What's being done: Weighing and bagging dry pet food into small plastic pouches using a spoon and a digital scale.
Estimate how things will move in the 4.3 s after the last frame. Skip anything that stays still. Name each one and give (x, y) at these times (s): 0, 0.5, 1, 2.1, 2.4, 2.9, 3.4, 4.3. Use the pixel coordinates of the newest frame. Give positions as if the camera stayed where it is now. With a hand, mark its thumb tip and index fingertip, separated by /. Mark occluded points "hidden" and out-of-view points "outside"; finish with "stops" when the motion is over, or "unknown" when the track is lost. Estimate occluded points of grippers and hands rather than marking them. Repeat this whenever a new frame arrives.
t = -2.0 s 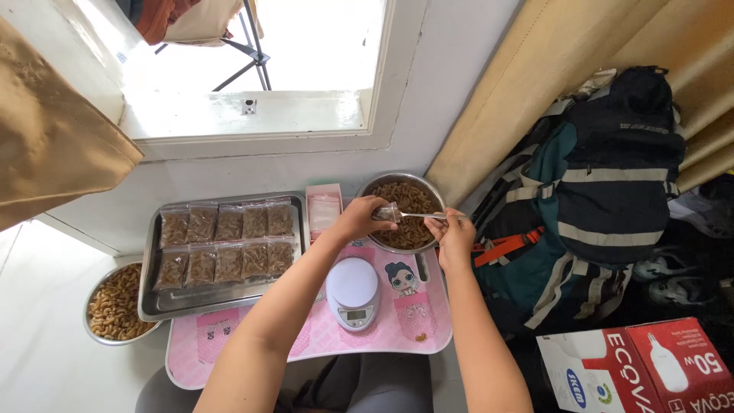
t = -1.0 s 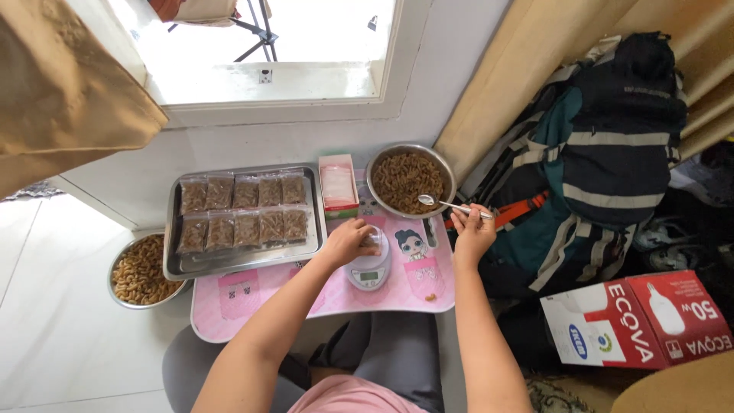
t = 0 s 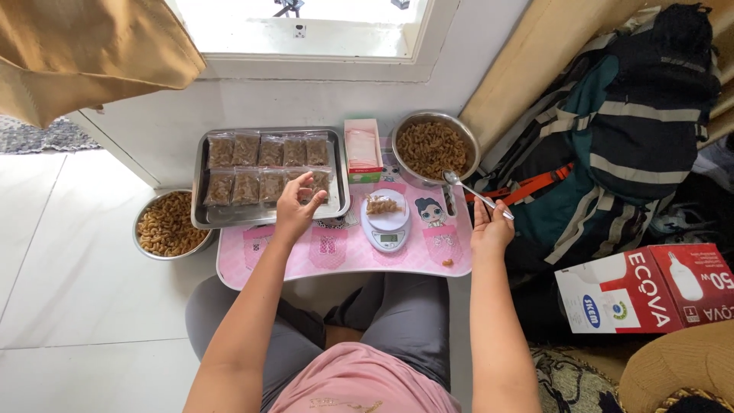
metal spoon: (478, 195) (475, 189) (468, 177) (463, 146) (477, 138) (490, 151) (491, 175) (479, 175)
small clear pouch of pet food: (383, 205) (387, 204) (403, 188) (426, 140) (415, 140) (394, 190) (385, 207) (383, 209)
left hand: (326, 192)/(312, 173) (396, 217)/(391, 184) (409, 199)/(400, 184) (433, 151)/(428, 133) (422, 151)/(414, 134) (401, 203)/(397, 182) (397, 212)/(391, 183) (345, 188)/(333, 171)
right hand: (503, 205)/(498, 201) (503, 196)/(497, 193) (496, 175)/(489, 173) (489, 142)/(484, 141) (501, 137)/(496, 134) (513, 156)/(508, 151) (516, 180)/(512, 175) (501, 178)/(498, 173)

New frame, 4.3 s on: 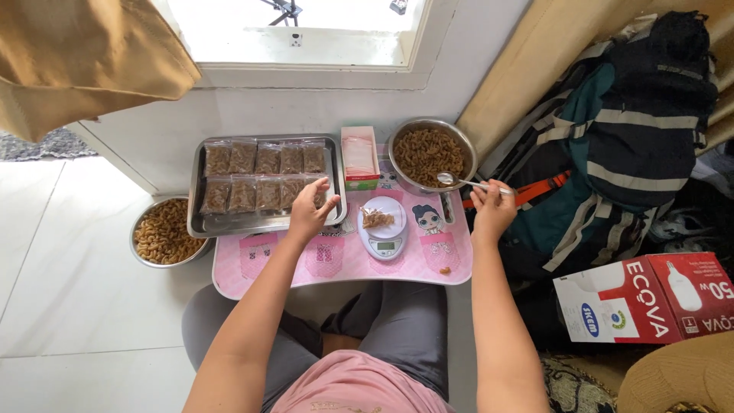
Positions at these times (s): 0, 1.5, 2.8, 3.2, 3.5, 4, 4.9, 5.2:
metal spoon: (474, 184) (453, 176) (438, 204) (439, 204) (439, 202) (471, 193) (478, 179) (477, 171)
small clear pouch of pet food: (377, 218) (392, 215) (391, 210) (391, 209) (390, 209) (382, 216) stops
left hand: (340, 196)/(327, 180) (396, 232)/(396, 201) (398, 220)/(394, 201) (398, 221)/(394, 201) (397, 220)/(393, 201) (383, 214)/(377, 187) (352, 194)/(341, 173) (364, 197)/(357, 181)
right hand: (496, 186)/(493, 181) (473, 172)/(470, 171) (462, 199)/(458, 197) (463, 201)/(460, 199) (464, 198)/(460, 197) (496, 193)/(494, 191) (505, 180)/(502, 178) (489, 171)/(484, 166)

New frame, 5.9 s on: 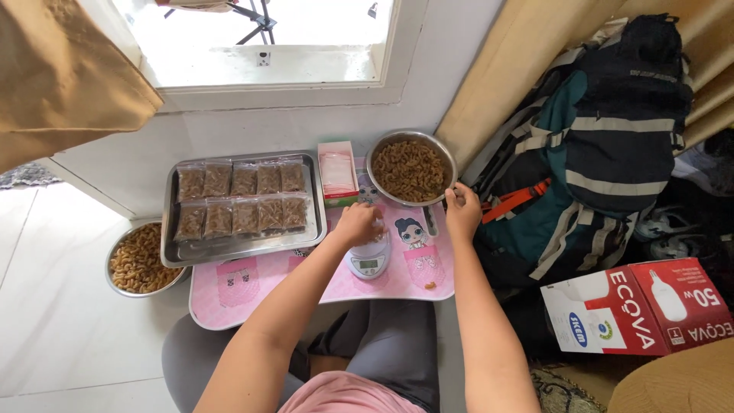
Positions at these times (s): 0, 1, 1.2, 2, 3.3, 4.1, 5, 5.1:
metal spoon: (454, 190) (431, 201) stops
small clear pouch of pet food: (375, 228) (343, 205) (336, 208) (324, 206) stops
left hand: (384, 229)/(381, 219) (351, 196)/(346, 189) (344, 197)/(340, 196) (329, 197)/(320, 180) (330, 182)/(330, 188) stops
right hand: (450, 189)/(456, 185) (344, 198)/(345, 200) (333, 201)/(337, 203) (320, 195)/(323, 189) (326, 193)/(332, 176) (322, 191)/(325, 183) (324, 192)/(326, 178) (325, 192)/(327, 177)

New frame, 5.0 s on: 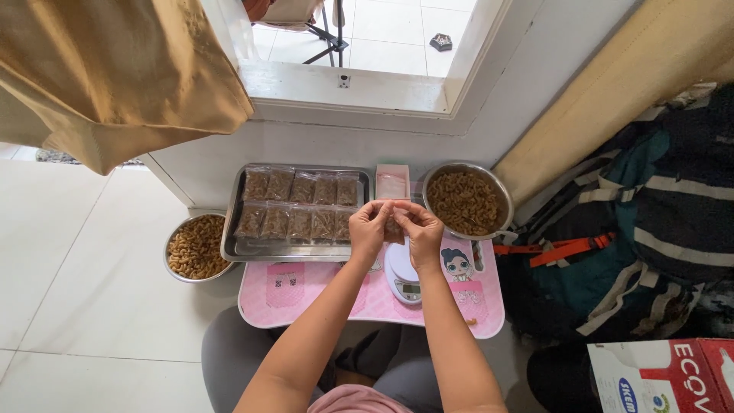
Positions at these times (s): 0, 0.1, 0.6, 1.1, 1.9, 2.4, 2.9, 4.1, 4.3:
small clear pouch of pet food: (393, 223) (394, 223) (393, 223) (395, 222) (397, 224) (396, 225) (396, 222) (409, 222) (410, 226)
left hand: (398, 200)/(397, 208) (397, 199)/(397, 206) (395, 199)/(395, 206) (394, 198)/(393, 205) (396, 201)/(395, 206) (390, 199)/(395, 208) (386, 197)/(395, 203) (408, 215)/(405, 216) (407, 219)/(406, 220)
right hand: (390, 212)/(394, 199) (391, 212)/(395, 198) (391, 212)/(395, 201) (395, 204)/(411, 195) (395, 202)/(396, 206) (400, 201)/(399, 208) (406, 200)/(401, 203) (413, 212)/(414, 212) (417, 216)/(417, 215)

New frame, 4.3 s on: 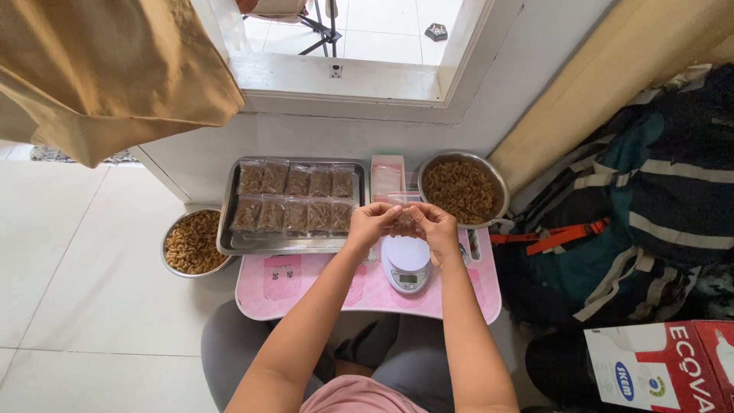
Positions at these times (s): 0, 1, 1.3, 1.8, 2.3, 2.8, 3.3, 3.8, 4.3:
small clear pouch of pet food: (404, 216) (413, 244) stops
left hand: (401, 208)/(399, 209) (388, 217)/(383, 221) (367, 216)/(364, 219) (372, 219)/(370, 222) (374, 219)/(372, 223) (378, 223)/(376, 225) (408, 252)/(404, 241) (399, 245)/(395, 240) (390, 239)/(388, 234)
right hand: (410, 205)/(410, 204) (451, 234)/(453, 235) (471, 238)/(474, 237) (465, 239)/(468, 237) (463, 238)/(466, 236) (452, 240)/(456, 237) (421, 252)/(424, 242) (429, 252)/(431, 241) (435, 249)/(437, 239)

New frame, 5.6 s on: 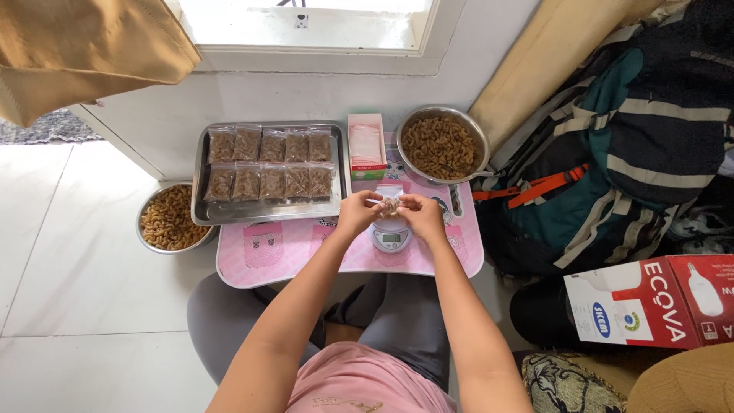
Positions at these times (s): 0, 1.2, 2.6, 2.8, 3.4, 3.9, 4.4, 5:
small clear pouch of pet food: (389, 203) (388, 195) (390, 204) (391, 206) (392, 204) (392, 204) (390, 204) (384, 187)
left hand: (383, 206)/(383, 199) (382, 196)/(383, 190) (384, 213)/(379, 198) (377, 208)/(374, 197) (362, 195)/(360, 189) (367, 195)/(364, 188) (373, 194)/(371, 186) (381, 187)/(378, 183)
right hand: (397, 211)/(398, 198) (395, 206)/(398, 191) (399, 213)/(401, 199) (403, 205)/(407, 196) (415, 201)/(417, 194) (416, 201)/(418, 194) (391, 215)/(394, 201) (396, 190)/(400, 182)

